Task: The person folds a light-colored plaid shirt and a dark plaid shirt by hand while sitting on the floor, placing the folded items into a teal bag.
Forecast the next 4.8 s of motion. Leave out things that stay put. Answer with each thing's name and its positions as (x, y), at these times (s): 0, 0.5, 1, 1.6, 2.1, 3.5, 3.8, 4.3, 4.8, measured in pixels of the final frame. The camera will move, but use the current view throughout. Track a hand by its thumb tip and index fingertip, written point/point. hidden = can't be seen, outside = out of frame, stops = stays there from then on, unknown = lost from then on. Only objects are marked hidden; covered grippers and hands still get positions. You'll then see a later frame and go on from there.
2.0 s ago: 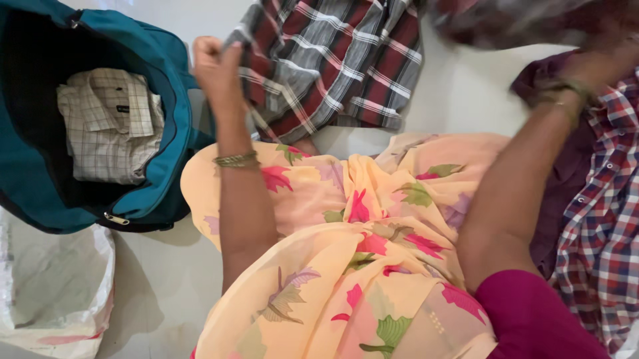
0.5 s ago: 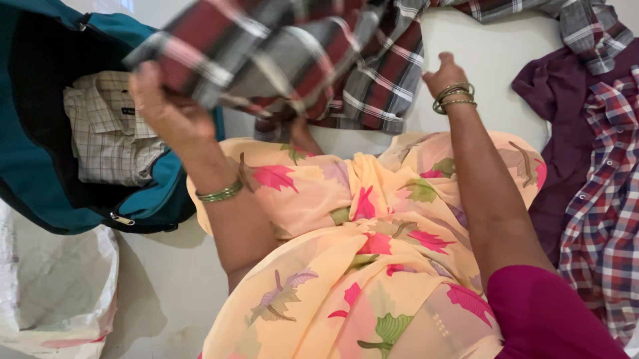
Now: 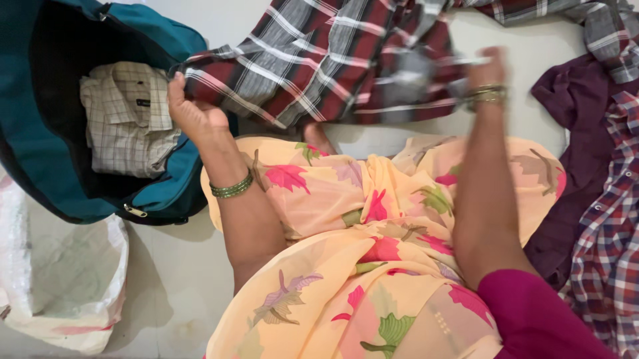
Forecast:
dark grey and maroon plaid shirt: (349, 52) (378, 52) (382, 55) (391, 76) (370, 81) (351, 96) (353, 95) (355, 98) (347, 97)
left hand: (176, 75)/(179, 71) (191, 81)/(189, 75) (223, 78)/(215, 67) (390, 173)/(382, 175) (257, 50)/(257, 42) (328, 162)/(328, 158) (325, 160)/(323, 157) (299, 144)/(299, 140) (286, 129)/(289, 125)
right hand: (476, 67)/(484, 56) (455, 82)/(476, 65) (474, 56)/(477, 47) (448, 105)/(453, 92) (456, 56)/(456, 54) (396, 99)/(391, 89) (375, 117)/(382, 108) (409, 91)/(417, 70) (392, 92)/(401, 71)

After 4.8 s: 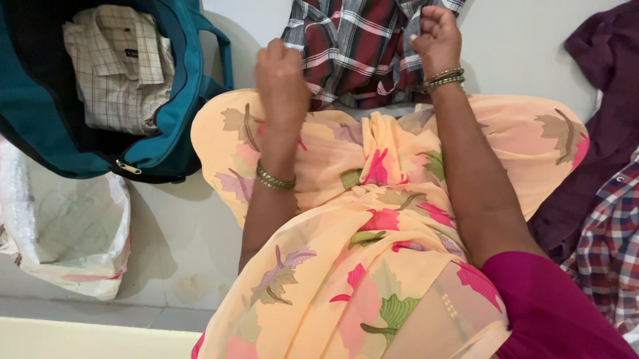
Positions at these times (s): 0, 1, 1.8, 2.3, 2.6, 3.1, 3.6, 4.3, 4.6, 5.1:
dark grey and maroon plaid shirt: (363, 38) (370, 28) (380, 9) (383, 11) (387, 13) (387, 11) (383, 13) (375, 22) stops
left hand: (296, 69)/(299, 65) (343, 48)/(345, 46) (350, 54)/(351, 53) (378, 76)/(378, 75) (378, 65)/(378, 62) (381, 63)/(382, 61) (381, 62)/(381, 63) (382, 61)/(377, 53) (377, 60)/(372, 52) (383, 58)/(376, 43)
right hand: (412, 37)/(424, 12) (386, 48)/(385, 38) (399, 58)/(407, 39) (390, 77)/(395, 53) (387, 70)/(398, 44) (392, 65)/(404, 29) (388, 68)/(400, 28) (390, 64)/(396, 31) (387, 64)/(390, 39) (395, 58)/(412, 33)

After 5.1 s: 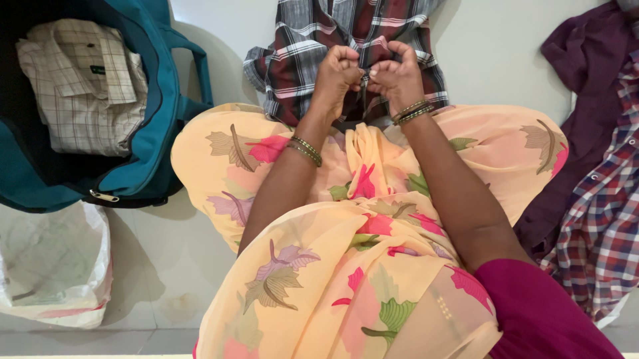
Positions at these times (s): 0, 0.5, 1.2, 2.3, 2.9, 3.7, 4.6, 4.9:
dark grey and maroon plaid shirt: (353, 36) (355, 36) (351, 38) (356, 28) (364, 15) (362, 20) stops
left hand: (362, 71)/(354, 56) (365, 82)/(367, 70) (354, 71)/(353, 70) (351, 56)/(351, 55) (348, 60)/(352, 54) (354, 52)/(353, 36) (357, 55)/(352, 40) (359, 58)/(353, 43)
right hand: (374, 71)/(390, 46) (400, 57)/(408, 39) (355, 94)/(365, 75) (361, 57)/(366, 46) (375, 54)/(372, 49) (364, 54)/(374, 28) (367, 55)/(375, 16) (366, 59)/(372, 17)

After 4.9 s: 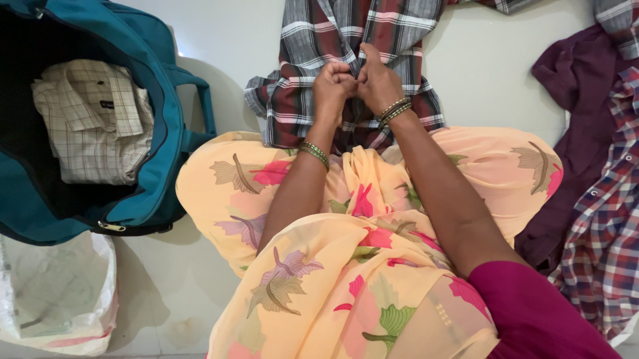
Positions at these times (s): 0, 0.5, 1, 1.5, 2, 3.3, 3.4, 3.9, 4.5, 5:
left hand: (354, 82)/(348, 68) (353, 80)/(349, 72) (350, 78)/(344, 69) (352, 80)/(348, 65) (359, 101)/(361, 86) (361, 70)/(359, 67) (360, 70)/(359, 68) (360, 67)/(361, 68) (359, 64)/(359, 62) (362, 67)/(363, 66)
right hand: (361, 84)/(365, 44) (361, 79)/(365, 55) (361, 79)/(367, 58) (374, 67)/(380, 51) (368, 65)/(367, 49) (370, 69)/(376, 44) (370, 70)/(377, 46) (369, 69)/(378, 43) (374, 65)/(386, 46) (370, 65)/(389, 38)

